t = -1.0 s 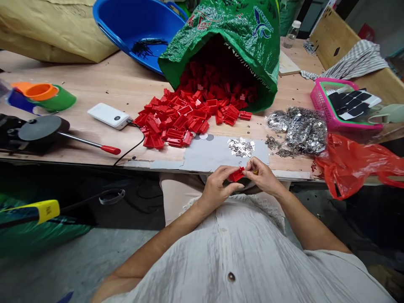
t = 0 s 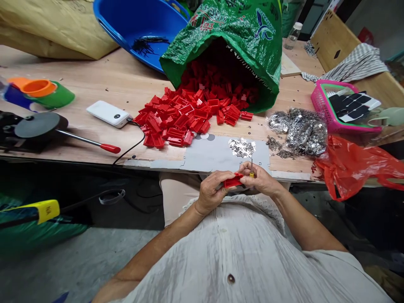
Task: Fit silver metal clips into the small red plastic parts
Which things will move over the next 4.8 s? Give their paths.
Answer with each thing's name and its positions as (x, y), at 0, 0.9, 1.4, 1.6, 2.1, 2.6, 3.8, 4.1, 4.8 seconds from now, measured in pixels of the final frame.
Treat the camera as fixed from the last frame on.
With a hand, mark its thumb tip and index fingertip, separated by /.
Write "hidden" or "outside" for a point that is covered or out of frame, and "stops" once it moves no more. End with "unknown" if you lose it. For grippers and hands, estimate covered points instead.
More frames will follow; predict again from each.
small red plastic part: (234, 180) (223, 167) (230, 169) (229, 169) (228, 168) (227, 168) (222, 162) stops
small yellow-handled screwdriver: (252, 172) (250, 169) (249, 167) (249, 168) (249, 168) (246, 168) (230, 167) (229, 167) (235, 168)
left hand: (234, 186)/(235, 176) (226, 171)/(220, 158) (233, 175)/(234, 163) (234, 175)/(234, 162) (229, 171)/(226, 157) (232, 174)/(229, 164) (227, 167)/(228, 160) stops
right hand: (242, 180)/(241, 172) (245, 153)/(246, 153) (235, 170)/(239, 168) (234, 170)/(239, 168) (237, 170)/(240, 168) (235, 170)/(234, 163) (233, 169)/(229, 169) (232, 169)/(229, 169) (238, 170)/(231, 167)

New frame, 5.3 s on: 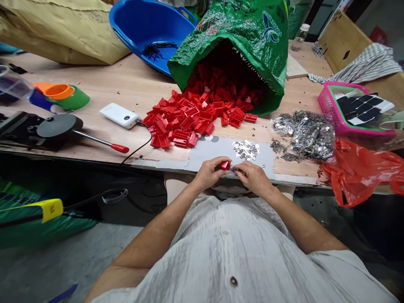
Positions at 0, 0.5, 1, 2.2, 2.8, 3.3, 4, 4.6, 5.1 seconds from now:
small red plastic part: (225, 165) (225, 164) (224, 166) (231, 184) hidden hidden hidden hidden hidden
small red plastic part: (193, 139) (193, 139) (193, 139) (193, 139) (193, 139) (193, 139) (199, 146) (230, 169) (229, 169)
small yellow-handled screwdriver: (234, 170) (233, 170) (234, 171) hidden hidden hidden hidden (252, 164) (265, 156)
left hand: (229, 171)/(231, 163) (229, 171)/(231, 163) (230, 172)/(230, 164) (228, 177)/(227, 181) (227, 184)/(225, 180) (199, 155)/(198, 149) (200, 153)/(200, 152) (234, 174)/(235, 166) (232, 172)/(231, 165)
right hand: (237, 172)/(232, 170) (237, 172)/(232, 170) (238, 171)/(233, 169) (250, 172)/(242, 170) (260, 158)/(257, 156) (257, 157)/(256, 157) (259, 156)/(256, 156) (239, 165)/(240, 163) (261, 156)/(258, 155)

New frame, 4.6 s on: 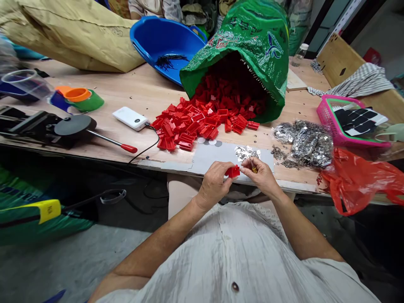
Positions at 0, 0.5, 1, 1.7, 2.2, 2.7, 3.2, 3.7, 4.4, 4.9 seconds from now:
small red plastic part: (233, 172) (231, 171) (236, 173) (237, 175) (232, 177) (236, 187) (236, 192) (231, 180) (231, 179) (234, 175)
small yellow-handled screwdriver: (254, 168) (266, 162) (262, 167) (256, 176) (255, 177) (251, 178) (250, 182) hidden hidden (255, 171)
left hand: (237, 177)/(238, 169) (234, 175)/(233, 168) (241, 177)/(237, 166) (242, 181)/(241, 171) (237, 183)/(235, 171) (240, 191)/(242, 183) (239, 198)/(239, 188) (232, 185)/(228, 173) (233, 184)/(229, 173) (236, 181)/(235, 166)
right hand: (241, 169)/(243, 167) (262, 162)/(260, 160) (281, 164)/(278, 164) (248, 176)/(246, 177) (243, 175)/(240, 177) (240, 183)/(247, 181) (243, 192)/(244, 185) (261, 164)/(258, 164) (254, 161)/(253, 163) (245, 173)/(247, 170)

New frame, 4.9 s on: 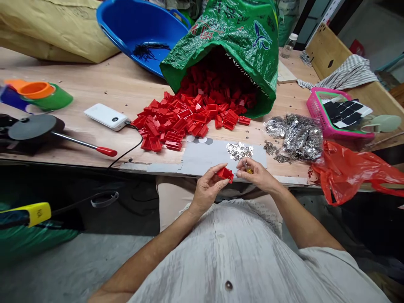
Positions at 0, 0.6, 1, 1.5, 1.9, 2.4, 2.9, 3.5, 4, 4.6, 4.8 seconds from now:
small red plastic part: (225, 175) (227, 174) (220, 170) (218, 167) (219, 168) (219, 168) (216, 171) (225, 180) (224, 189) hidden hidden
small yellow-handled screwdriver: (247, 169) (247, 174) (236, 173) (228, 172) (227, 172) (227, 172) (234, 177) hidden hidden hidden hidden
left hand: (229, 181)/(226, 165) (229, 180)/(228, 163) (227, 176)/(223, 164) (224, 174)/(225, 163) (224, 174)/(224, 164) (225, 174)/(225, 165) (223, 174)/(219, 165) (220, 172)/(221, 176) (222, 186)/(223, 184) (220, 188)/(219, 183) (219, 188)/(219, 182)
right hand: (237, 172)/(239, 168) (235, 175)/(237, 174) (238, 173)/(232, 170) (232, 174)/(227, 173) (232, 173)/(227, 173) (229, 173)/(225, 174) (236, 178)/(229, 171) (232, 180)/(224, 175) (264, 164)/(261, 159) (276, 152)/(266, 142) (274, 153)/(268, 147)

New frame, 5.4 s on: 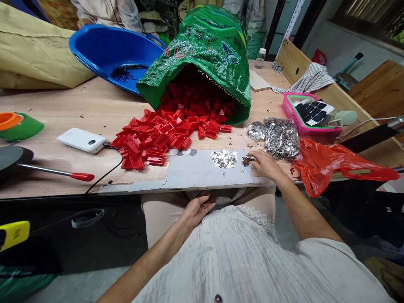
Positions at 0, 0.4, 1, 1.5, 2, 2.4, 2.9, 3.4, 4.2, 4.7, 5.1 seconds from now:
small red plastic part: (186, 143) (186, 143) (186, 143) (187, 150) (189, 159) (198, 168) (204, 179) (228, 169) hidden hidden hidden
small clump of dark metal clips: (248, 160) (249, 161) (248, 162) (247, 162) (246, 160) (246, 160) (246, 160) (243, 163) (242, 164) (244, 165) (242, 167)
left hand: (210, 198)/(210, 192) (218, 199)/(220, 196) (179, 150)/(176, 138) (174, 151)/(170, 142) (186, 165)/(186, 158) (192, 171)/(195, 164) (203, 170)/(199, 175) (234, 169)/(235, 162) (233, 168)/(233, 168) (237, 160)/(238, 162) (235, 161)/(237, 162)
right hand: (253, 162)/(247, 157) (249, 164)/(246, 164) (246, 165)/(244, 165) (249, 158)/(245, 156) (248, 163)/(246, 161) (249, 162)/(247, 161) (249, 162)/(247, 161) (247, 164)/(246, 164) (249, 162)/(244, 159) (250, 162)/(247, 162) (246, 167)/(242, 166)

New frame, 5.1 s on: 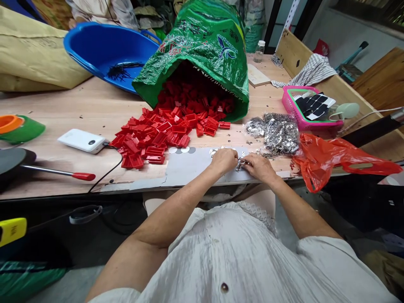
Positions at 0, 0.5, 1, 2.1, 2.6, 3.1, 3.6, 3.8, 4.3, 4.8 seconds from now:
small red plastic part: hidden hidden hidden hidden hidden (230, 165) (222, 182) (219, 185) (213, 182) (211, 184)
small clump of dark metal clips: (241, 164) (240, 165) (241, 165) (243, 162) (255, 156) (257, 154) stops
left hand: (233, 158)/(236, 159) (237, 166)/(236, 163) (235, 168)/(237, 169) (235, 168)/(235, 170) (235, 165)/(238, 162) (241, 164)/(239, 165) (232, 188)/(222, 176) (229, 192)/(220, 176) (220, 188)/(211, 172) (216, 186)/(210, 172)
right hand: (244, 164)/(241, 163) (246, 164)/(244, 165) (246, 164)/(244, 164) (246, 163)/(244, 163) (258, 161)/(254, 159) (254, 163)/(254, 164) (256, 165)/(256, 167) (259, 167)/(259, 169) (262, 167)/(261, 168) (228, 179)/(227, 180)

